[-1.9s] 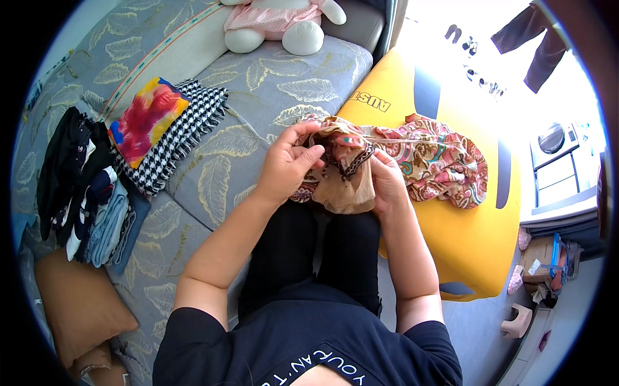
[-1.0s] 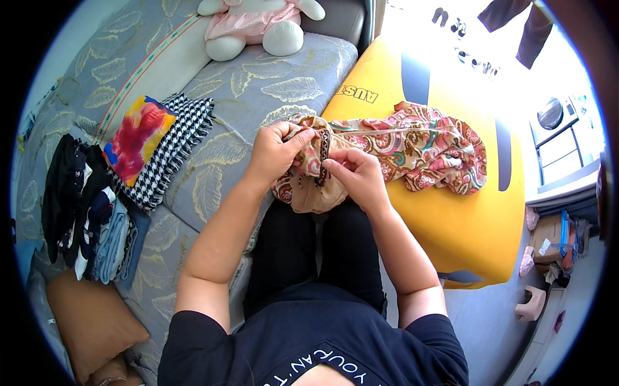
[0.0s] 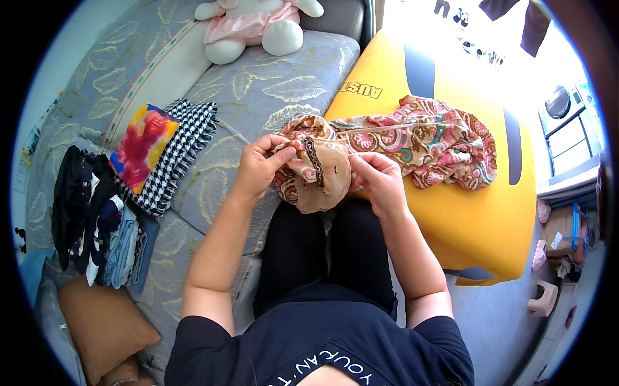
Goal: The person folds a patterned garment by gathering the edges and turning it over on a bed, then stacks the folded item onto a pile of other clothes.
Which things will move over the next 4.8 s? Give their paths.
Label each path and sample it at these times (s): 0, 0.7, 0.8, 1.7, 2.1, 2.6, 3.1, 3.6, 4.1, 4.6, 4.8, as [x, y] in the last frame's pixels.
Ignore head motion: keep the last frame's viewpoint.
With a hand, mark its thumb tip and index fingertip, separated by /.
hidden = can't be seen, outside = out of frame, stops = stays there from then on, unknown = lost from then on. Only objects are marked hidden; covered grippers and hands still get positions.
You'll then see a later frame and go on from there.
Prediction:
pink paisley garment: [389, 145] [385, 144] [384, 144] [373, 147] [362, 155] [349, 154] [348, 155] [348, 156] [345, 157] [351, 156] [352, 154]
left hand: [292, 150]/[292, 144] [298, 169]/[296, 161] [298, 169]/[296, 162] [260, 194]/[259, 189] [250, 186]/[268, 178] [237, 174]/[254, 161] unknown
right hand: [355, 156]/[351, 159] [319, 167]/[317, 165] [318, 167]/[316, 166] [324, 169]/[331, 150] [262, 237]/[247, 210] [307, 204]/[307, 193] [294, 207]/[294, 195] [297, 221]/[301, 217] [293, 228]/[300, 226] [295, 214]/[296, 200] [291, 216]/[293, 208]

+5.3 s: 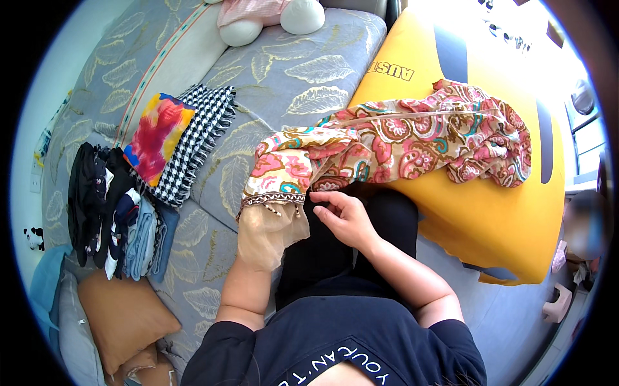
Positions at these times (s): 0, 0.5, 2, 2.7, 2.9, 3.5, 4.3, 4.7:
pink paisley garment: [382, 143] [384, 142] [367, 148] [402, 143] [409, 142] [401, 140] [396, 142] [396, 142]
left hand: [298, 193]/[296, 161] [307, 192]/[298, 162] [302, 191]/[309, 176] [283, 183]/[317, 170] [284, 182]/[315, 169] [294, 177]/[319, 164] stops
right hand: [317, 210]/[313, 195] [308, 213]/[304, 212] [328, 224]/[330, 219] [332, 223]/[334, 216] [338, 219]/[338, 214] [361, 200]/[364, 193] [373, 192]/[368, 199] [375, 187]/[369, 199]

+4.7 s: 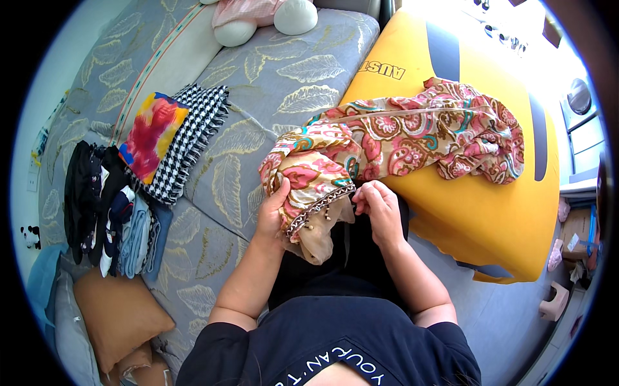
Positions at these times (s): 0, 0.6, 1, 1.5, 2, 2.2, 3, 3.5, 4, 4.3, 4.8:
pink paisley garment: [385, 139] [382, 138] [378, 140] [389, 134] [353, 138] [348, 108] [406, 120] [391, 126] [373, 116] [372, 125] [358, 132]
left hand: [286, 176]/[308, 166] [290, 173]/[308, 163] [286, 171]/[309, 162] [269, 161]/[299, 152] [118, 114]/[141, 91] [90, 103]/[112, 81] [371, 152]/[373, 96] [370, 152]/[375, 127] [389, 134]/[392, 122] [400, 141]/[411, 141] [399, 170]/[395, 147]
right hand: [365, 184]/[358, 195] [339, 203]/[337, 194] [346, 197]/[349, 194] [350, 193]/[356, 186] [471, 147]/[479, 140] [473, 149]/[493, 125] [410, 131]/[412, 119] [454, 158]/[461, 151] [405, 177]/[413, 167] [426, 173]/[444, 149] [438, 167]/[436, 161]

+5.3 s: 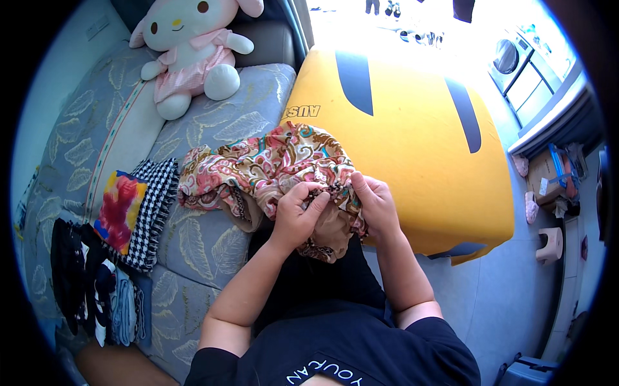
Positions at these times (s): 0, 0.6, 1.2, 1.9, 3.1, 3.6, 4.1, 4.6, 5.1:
pink paisley garment: [279, 174] [281, 167] [279, 169] [282, 165] [296, 165] [293, 159] [275, 142] [287, 82] [251, 137]
left hand: [323, 196]/[324, 191] [311, 185]/[325, 188] [300, 181]/[323, 188] [328, 197]/[325, 183] [313, 204]/[309, 183] [251, 215]/[227, 187] [250, 213]/[219, 188] [319, 171]/[256, 127] [174, 123]/[188, 102]
right hand: [355, 173]/[337, 182] [351, 176]/[335, 185] [355, 173]/[338, 182] [351, 175]/[335, 184] [408, 163]/[415, 144] [306, 219]/[289, 178] [299, 117]/[300, 111] outside [363, 124]/[343, 118]

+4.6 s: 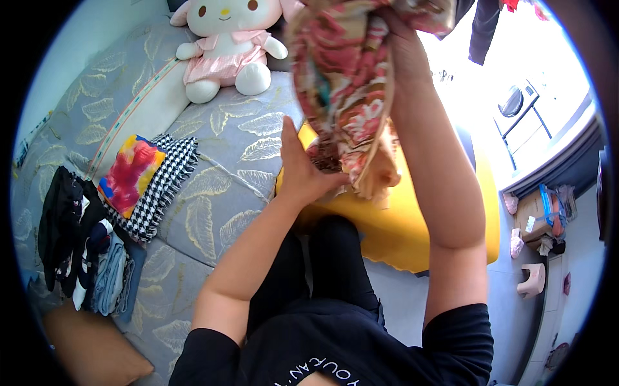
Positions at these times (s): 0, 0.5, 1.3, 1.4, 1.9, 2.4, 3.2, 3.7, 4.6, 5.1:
pink paisley garment: [348, 87] [298, 126] [306, 162] [280, 163] [181, 116] [187, 128] [188, 130] [189, 140] [166, 104] [148, 177]
left hand: [346, 168]/[300, 120] [230, 96]/[246, 82] [276, 152]/[297, 135] [244, 165]/[261, 149] [169, 168]/[146, 161] [194, 152]/[187, 143] [217, 261]/[192, 236] [232, 290]/[213, 267] [194, 271]/[196, 284] [161, 237]/[171, 257]
right hand: outside [386, 137]/[368, 130] [347, 172]/[316, 162] [329, 169]/[309, 159] [200, 101]/[198, 96] [209, 142]/[207, 141] [242, 171]/[243, 161] [203, 129]/[223, 123] [189, 107]/[187, 120] [168, 167]/[175, 157]

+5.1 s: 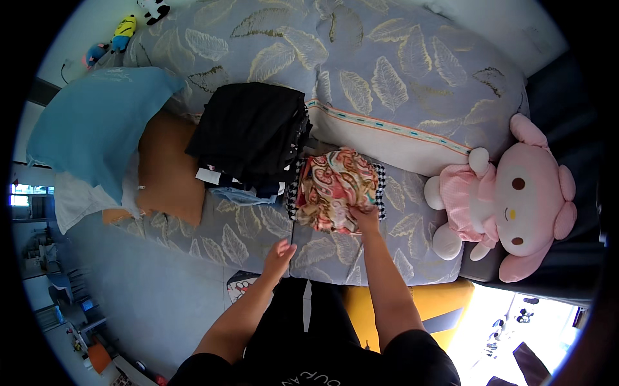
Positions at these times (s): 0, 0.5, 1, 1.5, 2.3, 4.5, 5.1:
pink paisley garment: [339, 189] [345, 180] [374, 172] [385, 176] [424, 202] [165, 225] [165, 225]
colorful tie-dye cloth: [326, 183] [320, 177] [385, 198] [399, 205] [447, 241] [281, 234] [281, 234]
houndstooth scarf: [295, 200] [375, 201] [353, 213] [370, 229] [395, 261] [267, 242] [267, 242]
folded white garment: hidden hidden [319, 176] [361, 177] [356, 211] [202, 173] [202, 173]
folded black garment: [250, 128] [250, 128] [250, 128] [250, 128] [250, 128] [240, 125] [279, 98]
left hand: [294, 246]/[285, 240] [325, 201]/[316, 193] [317, 197]/[298, 186] [353, 203]/[348, 192] [356, 233]/[352, 208] [224, 190]/[238, 192] [228, 153]/[225, 159]
right hand: [352, 208]/[364, 202] [308, 189]/[347, 185] [367, 215]/[374, 203] [376, 218]/[378, 210] [420, 263]/[415, 240] [250, 169]/[238, 137] [310, 115]/[319, 100]

